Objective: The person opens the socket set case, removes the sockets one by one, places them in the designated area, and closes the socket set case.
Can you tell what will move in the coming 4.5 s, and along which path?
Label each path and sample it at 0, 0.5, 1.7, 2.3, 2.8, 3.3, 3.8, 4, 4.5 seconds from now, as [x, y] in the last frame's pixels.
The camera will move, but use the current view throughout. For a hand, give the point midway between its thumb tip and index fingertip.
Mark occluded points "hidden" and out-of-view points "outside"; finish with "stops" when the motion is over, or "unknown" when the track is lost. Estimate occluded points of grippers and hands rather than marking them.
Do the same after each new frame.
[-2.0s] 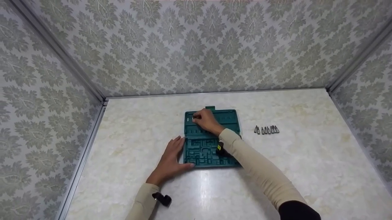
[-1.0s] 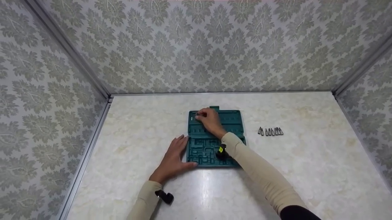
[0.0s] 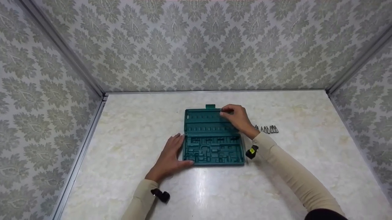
small metal bit socket: [221, 111] [238, 116] [275, 127] [280, 129] stops
right hand: [217, 111] [234, 115] [272, 125] [276, 128] [275, 128] [274, 124] [253, 124] [247, 124] [236, 119]

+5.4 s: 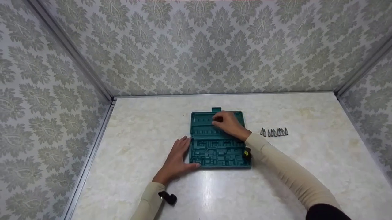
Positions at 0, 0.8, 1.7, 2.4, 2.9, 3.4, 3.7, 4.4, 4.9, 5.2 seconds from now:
small metal bit socket: [194, 120] [195, 120] [195, 117] [201, 113] [213, 115] [226, 117] [236, 118] [257, 120] [276, 123] [285, 126]
right hand: [208, 120] [192, 119] [191, 118] [197, 114] [209, 116] [222, 118] [231, 119] [253, 120] [272, 123] [281, 125]

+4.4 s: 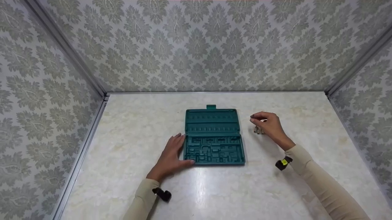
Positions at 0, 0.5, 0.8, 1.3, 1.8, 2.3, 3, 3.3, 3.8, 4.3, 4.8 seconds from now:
small metal bit socket: [251, 117] [270, 121] [278, 124] [283, 130] stops
right hand: [247, 117] [265, 121] [274, 123] [279, 129] [277, 127] [277, 126] [263, 118] [250, 115] [235, 110] [231, 109] [231, 109]

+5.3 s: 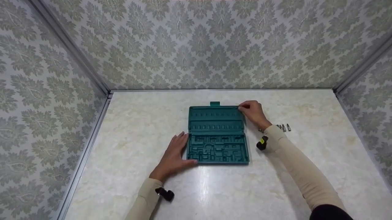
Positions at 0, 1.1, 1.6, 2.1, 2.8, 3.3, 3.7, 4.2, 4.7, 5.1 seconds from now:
teal plastic socket set case: [217, 135] [217, 133] [218, 133] [218, 134] [218, 137] [218, 140] [218, 144] stops
right hand: [235, 106] [239, 100] [242, 101] [244, 104] [246, 113] [247, 123] [247, 132] [247, 142] [246, 148] [244, 149]

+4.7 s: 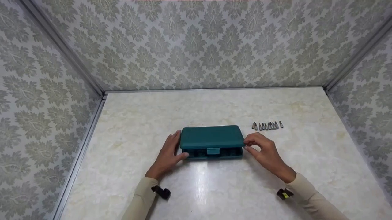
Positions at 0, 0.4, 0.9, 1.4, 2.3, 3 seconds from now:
right hand: [240, 145] [238, 146] [238, 147] [237, 147] [212, 153] [211, 153]

